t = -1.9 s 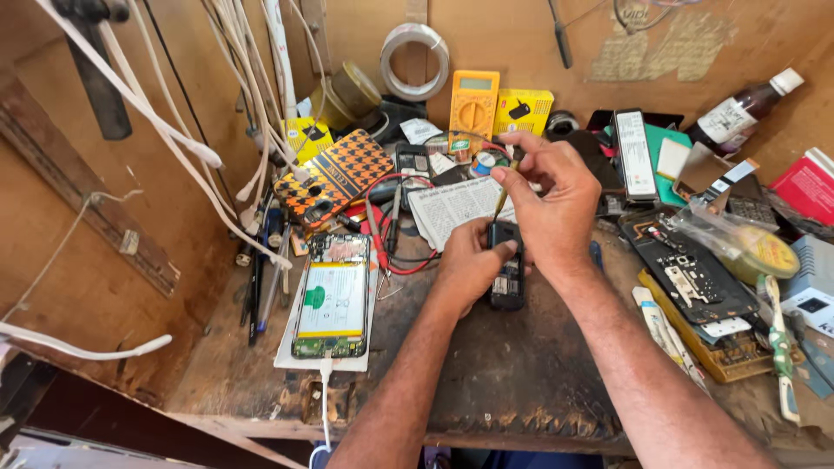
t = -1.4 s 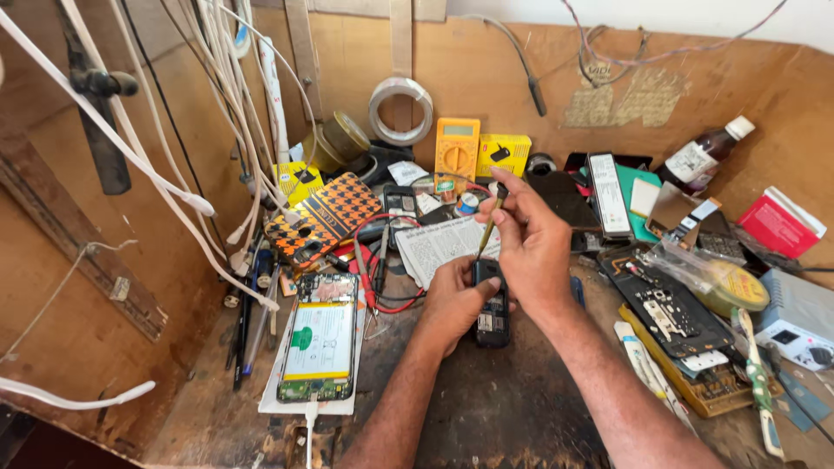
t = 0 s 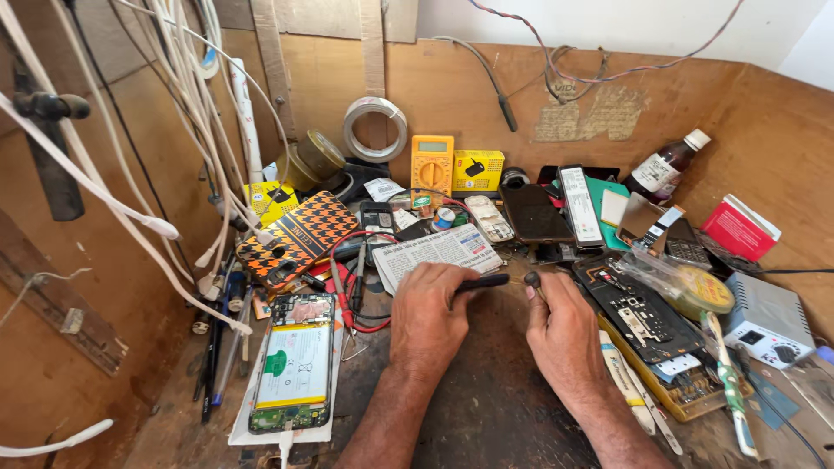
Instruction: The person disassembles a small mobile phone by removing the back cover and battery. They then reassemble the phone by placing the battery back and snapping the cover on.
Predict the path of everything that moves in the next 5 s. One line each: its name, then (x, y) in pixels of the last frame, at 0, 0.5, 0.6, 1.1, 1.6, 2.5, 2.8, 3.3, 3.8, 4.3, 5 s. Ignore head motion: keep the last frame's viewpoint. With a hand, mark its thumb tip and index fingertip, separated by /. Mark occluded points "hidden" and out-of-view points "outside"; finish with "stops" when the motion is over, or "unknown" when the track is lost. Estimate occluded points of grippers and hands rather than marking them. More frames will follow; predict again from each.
small black mobile phone: (477, 281) (463, 266) (465, 270) (465, 261) (464, 273) (471, 267) (476, 277) stops
thin yellow-green screwdriver: (533, 283) (530, 301) (529, 304) (556, 335) stops
left hand: (469, 290)/(471, 276) (457, 272)/(463, 258) (454, 276)/(464, 269) (459, 275)/(458, 261) (451, 266)/(467, 264) (461, 272)/(457, 259) (474, 282)/(465, 258) stops
right hand: (533, 291)/(535, 283) (511, 301)/(529, 281) (509, 304)/(528, 276) (469, 303)/(481, 286) (480, 309)/(492, 294) (493, 301)/(493, 299) (496, 272)/(501, 267) (480, 258)/(481, 253) stops

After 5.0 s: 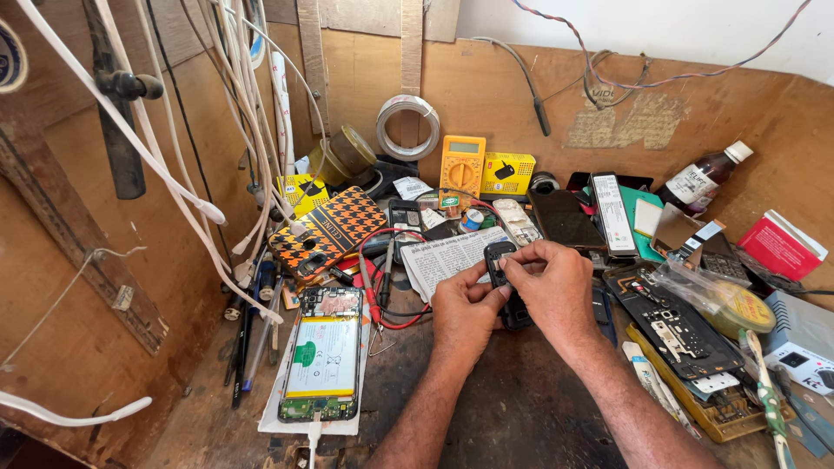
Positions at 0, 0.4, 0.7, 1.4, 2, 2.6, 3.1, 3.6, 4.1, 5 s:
small black mobile phone: (507, 284) (506, 286) (504, 286) (501, 275) (491, 277) (487, 281) (488, 283) (489, 284) (497, 288) (503, 278)
left hand: (508, 290)/(498, 258) (510, 290)/(498, 260) (509, 290)/(501, 260) (497, 280)/(490, 255) (495, 267)/(478, 245) (487, 269)/(476, 245) (489, 270)/(476, 246) (492, 271)/(473, 244) (501, 277)/(477, 245) (459, 258)/(471, 244)
right hand: (507, 261)/(514, 262) (505, 265)/(513, 265) (502, 266)/(512, 266) (525, 269)/(526, 266) (504, 308)/(512, 292) (521, 313)/(515, 298) (518, 319)/(512, 303) (517, 323)/(513, 307) (524, 320)/(520, 303) (522, 320)/(527, 288)

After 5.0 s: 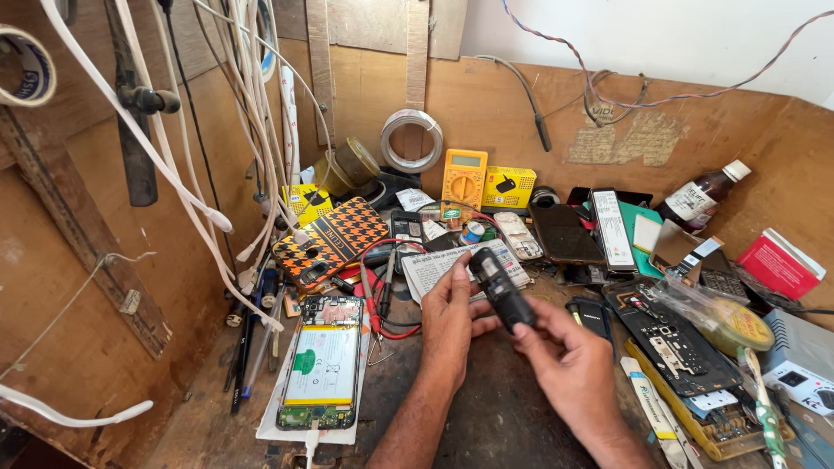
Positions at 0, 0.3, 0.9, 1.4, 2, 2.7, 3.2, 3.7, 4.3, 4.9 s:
left hand: (459, 268)/(471, 255) (484, 277)/(483, 268) (516, 300)/(499, 250) (503, 288)/(474, 253) (499, 281)/(476, 256) (505, 289)/(480, 254) (513, 295)/(485, 251) (523, 316)/(503, 249) (518, 315)/(501, 250) (516, 316)/(501, 251)
right hand: (520, 332)/(526, 300) (529, 325)/(522, 306) (545, 315)/(526, 309) (534, 318)/(521, 303) (527, 328)/(522, 305) (527, 337)/(524, 319) (529, 339)/(525, 323) (538, 287)/(533, 262) (522, 280)/(514, 261) (523, 280)/(517, 267)

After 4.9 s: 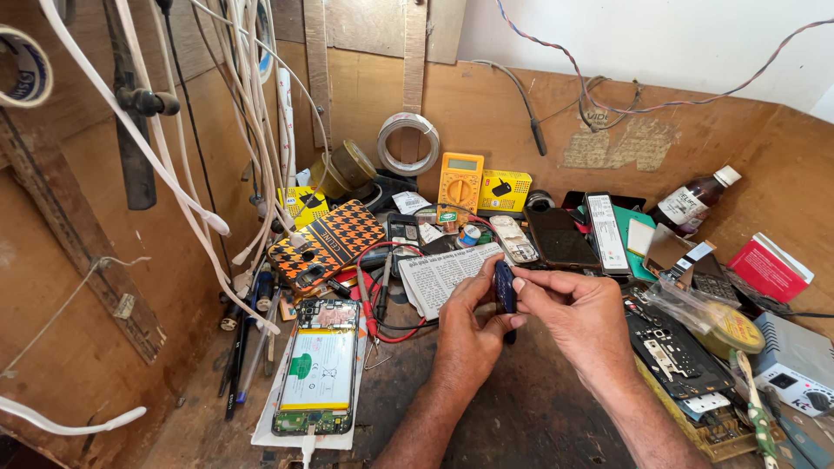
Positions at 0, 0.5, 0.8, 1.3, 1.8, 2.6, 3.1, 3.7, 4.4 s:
small black mobile phone: (504, 297) (510, 294) (510, 293) (511, 293) (519, 296) (532, 306) (532, 292) (507, 315) (503, 316)
left hand: (514, 321)/(500, 256) (513, 324)/(510, 256) (513, 325)/(508, 255) (512, 324)/(507, 253) (516, 330)/(518, 254) (519, 337)/(532, 266) (534, 323)/(497, 271) (503, 295)/(501, 288) (502, 299)/(492, 266)
right hand: (521, 286)/(515, 272) (528, 285)/(517, 263) (529, 282)/(516, 271) (526, 270)/(516, 269) (534, 268)/(528, 270) (545, 284)/(548, 274) (539, 269)/(551, 263) (523, 332)/(537, 325) (527, 349)/(520, 334)

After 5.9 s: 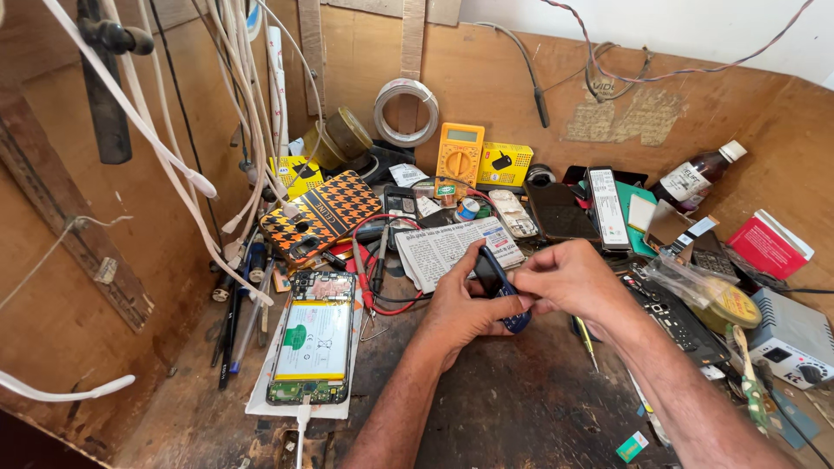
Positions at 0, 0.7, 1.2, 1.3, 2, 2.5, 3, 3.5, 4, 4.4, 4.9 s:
small black mobile phone: (502, 289) (503, 289) (498, 279) (490, 274) (487, 268) stops
left hand: (525, 305)/(480, 243) (524, 304)/(477, 246) (513, 288)/(469, 237) (507, 279)/(461, 232) (502, 273)/(461, 227) (503, 270)/(459, 228) (504, 270)/(460, 225) (503, 270)/(460, 226) (505, 275)/(464, 228) (504, 276)/(462, 229) (497, 273)/(461, 224)
right hand: (516, 278)/(515, 286) (500, 255)/(505, 266) (520, 246)/(512, 251) (533, 270)/(523, 266) (523, 281)/(515, 264) (526, 280)/(517, 269) (545, 284)/(539, 281) (522, 289)/(514, 275) (521, 291)/(519, 261) (517, 291)/(520, 246) (526, 285)/(530, 253)

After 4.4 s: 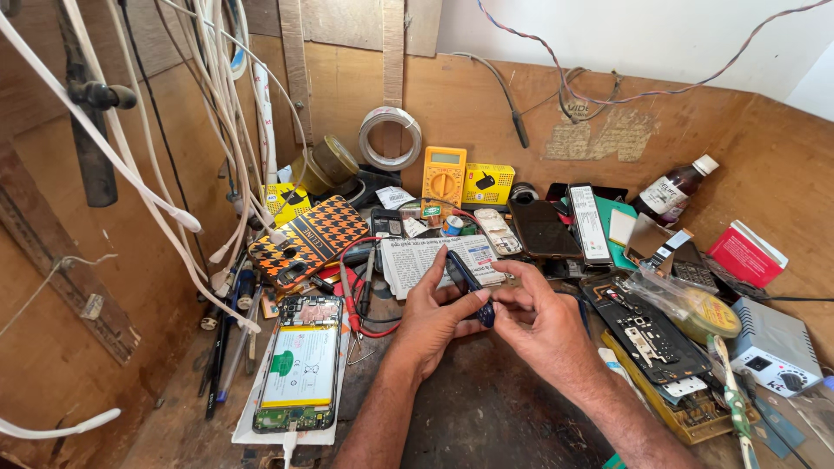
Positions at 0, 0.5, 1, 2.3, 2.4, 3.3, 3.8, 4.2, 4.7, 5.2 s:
small black mobile phone: (470, 287) (468, 284) (454, 284) (450, 286) (448, 287) (445, 287) (448, 288) (447, 289) (450, 292) (456, 298)
left hand: (483, 296)/(444, 250) (476, 293)/(442, 245) (448, 277)/(423, 250) (444, 281)/(423, 253) (435, 274)/(422, 250) (426, 265)/(427, 243) (429, 264)/(433, 243) (426, 264)/(435, 240) (431, 266)/(442, 243) (442, 268)/(453, 247)
right hand: (496, 310)/(497, 266) (504, 304)/(508, 272) (495, 311)/(485, 294) (496, 296)/(482, 293) (494, 301)/(480, 295) (485, 312)/(475, 309) (481, 313)/(474, 309) (468, 313)/(464, 310) (468, 292)/(465, 296) (468, 272)/(464, 277)

